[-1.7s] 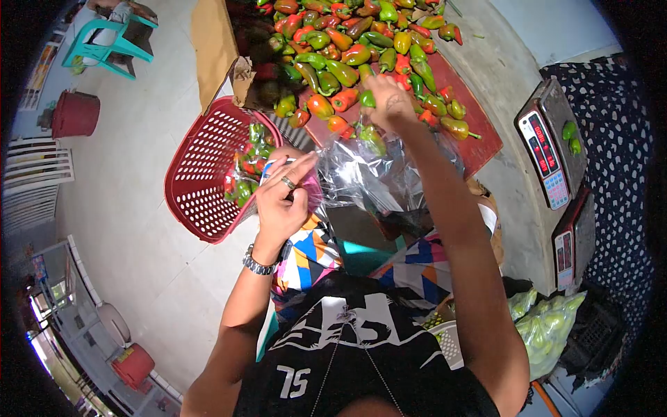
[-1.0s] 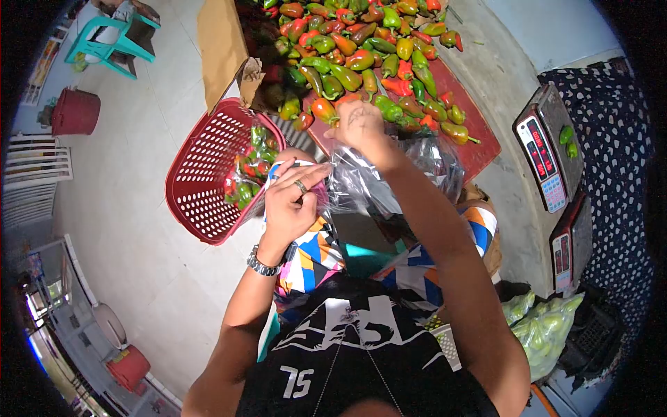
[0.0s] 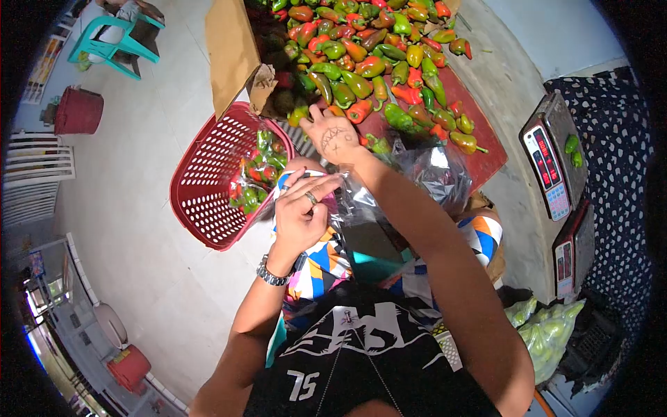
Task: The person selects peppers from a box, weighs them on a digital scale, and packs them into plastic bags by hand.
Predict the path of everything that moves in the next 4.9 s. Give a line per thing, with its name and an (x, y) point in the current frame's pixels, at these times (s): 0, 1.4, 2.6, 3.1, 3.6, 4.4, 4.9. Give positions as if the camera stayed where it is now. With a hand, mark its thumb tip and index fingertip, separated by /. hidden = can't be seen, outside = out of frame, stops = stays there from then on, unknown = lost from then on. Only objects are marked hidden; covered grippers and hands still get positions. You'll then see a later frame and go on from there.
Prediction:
clear plastic bag: (354, 198) (348, 180) (347, 172) (348, 174) (350, 177) (361, 183) (364, 185)
slim red pepper: hidden hidden hidden hidden (460, 67) (442, 98) (439, 105)
red pepper with green patch: hidden hidden outside (412, 28) (441, 42) (433, 77) (435, 86)
left hand: (316, 204)/(338, 183) (308, 198)/(326, 173) (304, 190)/(322, 169) (308, 191)/(326, 170) (308, 194)/(327, 172) (319, 198)/(338, 174) (320, 198)/(338, 174)
right hand: (315, 135)/(309, 123) (408, 25)/(412, 24) outside (406, 39)/(407, 23) (455, 43)/(440, 44) (453, 76)/(421, 64) (462, 79)/(430, 68)

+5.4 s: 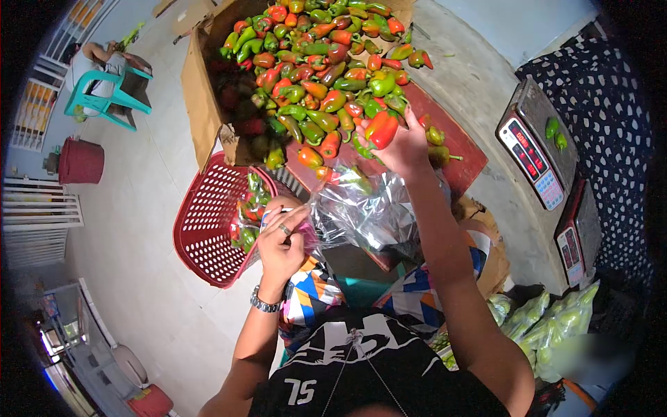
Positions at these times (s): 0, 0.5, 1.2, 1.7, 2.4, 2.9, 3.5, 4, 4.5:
small light green pepper: (561, 141) (561, 141) (561, 141) (561, 141) (561, 141) (561, 141) (561, 141) (559, 135) (576, 130)
slim red pepper: (373, 125) (525, 164) (551, 160) (562, 158) stops
red pepper with green patch: (385, 131) (515, 156) hidden hidden (571, 160) stops
left hand: (294, 234)/(306, 211) (297, 234)/(310, 212) (306, 228)/(320, 208) (306, 227)/(318, 211) (301, 229)/(314, 209) stops
right hand: (409, 107)/(370, 109) (529, 145)/(521, 142) (566, 153)/(576, 166) (570, 142)/(580, 159) (513, 232)/(506, 239) (471, 221)/(477, 213) (523, 181)/(520, 196) (561, 139)/(566, 132) (571, 128)/(582, 137)

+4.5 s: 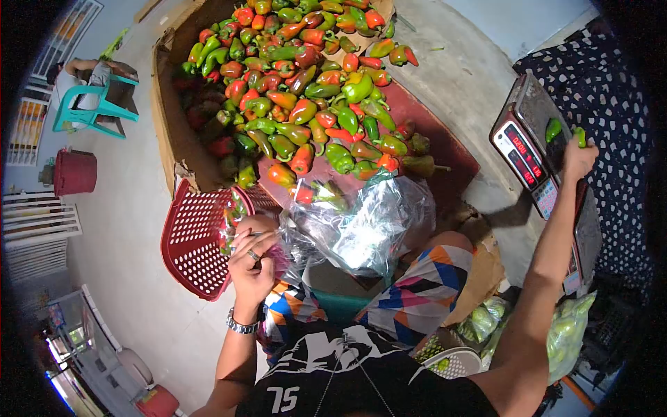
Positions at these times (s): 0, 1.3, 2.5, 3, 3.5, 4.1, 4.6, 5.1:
clear plastic bag: (297, 244) (298, 247) (302, 251) (303, 250) (307, 251) (302, 252) (292, 259) (294, 256)
small light green pepper: (580, 138) (303, 113) stops
round orange-green pepper: hidden (475, 93) (563, 143) (556, 144) stops
right hand: (575, 133)/(587, 143) (482, 85)/(477, 95) (559, 136)/(573, 148) (581, 154)/(582, 162) (552, 225)/(551, 228) (436, 269)/(478, 252) (438, 258)/(465, 241) (441, 256)/(467, 242)

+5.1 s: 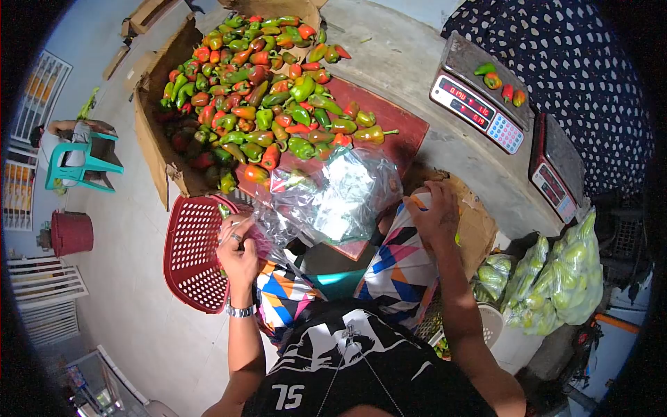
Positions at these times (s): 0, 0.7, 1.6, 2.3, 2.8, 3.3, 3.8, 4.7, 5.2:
clear plastic bag: (273, 226) (272, 226) (279, 221) (277, 217) (270, 218) (258, 219) (258, 218) (273, 220) (276, 218)
slim red pepper: (508, 93) (508, 93) (507, 90) (513, 86) (305, 111) (237, 159) stops
plump green pepper: hidden hidden hidden hidden hidden hidden (251, 99) (479, 67) (507, 93)
right hand: (409, 202)/(430, 183) (409, 200)/(429, 184) (507, 88)/(519, 96) (509, 85)/(517, 96) (303, 97)/(309, 95) (270, 96)/(273, 90) (263, 104)/(269, 89) (481, 63)/(477, 67) (512, 92)/(521, 111)

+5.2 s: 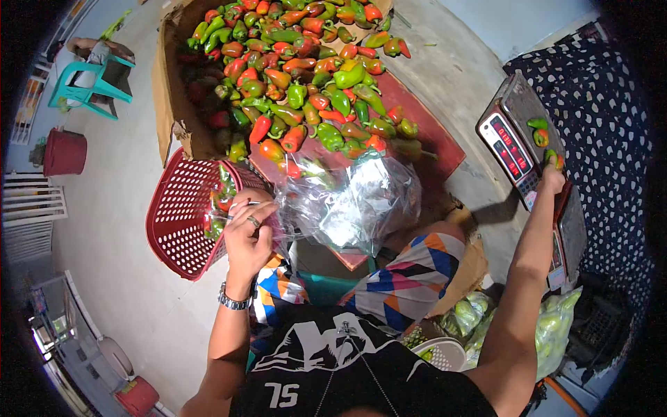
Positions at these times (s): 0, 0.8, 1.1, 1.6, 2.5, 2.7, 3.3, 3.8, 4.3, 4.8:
clear plastic bag: (288, 216) (294, 214) (295, 216) (294, 217) (295, 209) (282, 191) (335, 184) (321, 216) (347, 233) (386, 248)
red pepper with green patch: (560, 162) (560, 162) (560, 162) (560, 162) hidden hidden (388, 261) (327, 238) (352, 242) (393, 248)
plump green pepper: (551, 157) (551, 156) (551, 156) (551, 156) (550, 153) (551, 154) (427, 300) (348, 256) (359, 270) (396, 315)
right hand: (552, 154)/(553, 174) (441, 233)/(451, 222) (431, 237)/(454, 221) (434, 236)/(453, 221) (547, 156)/(553, 158) (545, 157)/(554, 160) (405, 285)/(404, 243) (338, 258)/(337, 231) (351, 260)/(372, 228) (377, 281)/(416, 231)

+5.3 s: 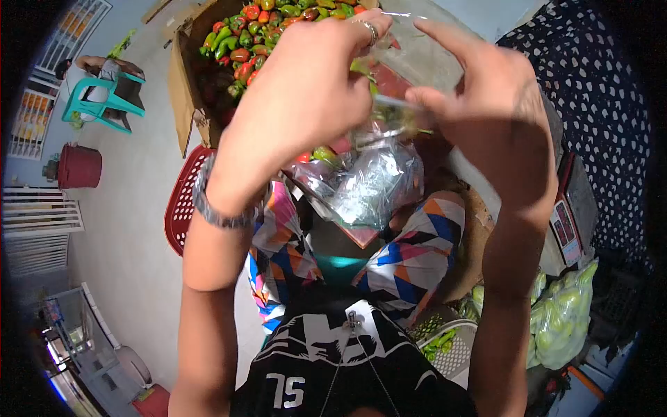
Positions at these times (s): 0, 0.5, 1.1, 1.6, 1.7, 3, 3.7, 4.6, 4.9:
clear plastic bag: (394, 94) (358, 142) (351, 164) (370, 176) (374, 179) (361, 172) (368, 156) (318, 183) (323, 218)
dark green pepper: (527, 93) (527, 93) (533, 90) (487, 167) (433, 232) (370, 186) (342, 177) hidden hidden
red pepper with green patch: hidden hidden hidden hidden hidden (344, 223) hidden (321, 229) hidden
round orange-green pepper: (532, 106) (532, 106) (518, 139) (492, 188) (431, 254) hidden hidden (307, 196) (313, 220)
plump green pepper: hidden hidden hidden hidden hidden hidden hidden (293, 245) (296, 262)
left hand: (345, 77)/(388, 29) (313, 160)/(341, 107) (308, 212)/(333, 143) (342, 212)/(373, 146) (348, 221)/(383, 157) (339, 158)/(321, 145) (349, 118)/(342, 138) (306, 223)/(318, 178) (324, 246)/(332, 204)
right hand: (422, 89)/(423, 27) (455, 134)/(459, 117) (521, 85)/(543, 100) (502, 153)/(469, 137) (464, 229)/(410, 202) (411, 161)/(418, 157) (423, 140)/(443, 110) (324, 184)/(315, 178) (321, 214)/(321, 197)

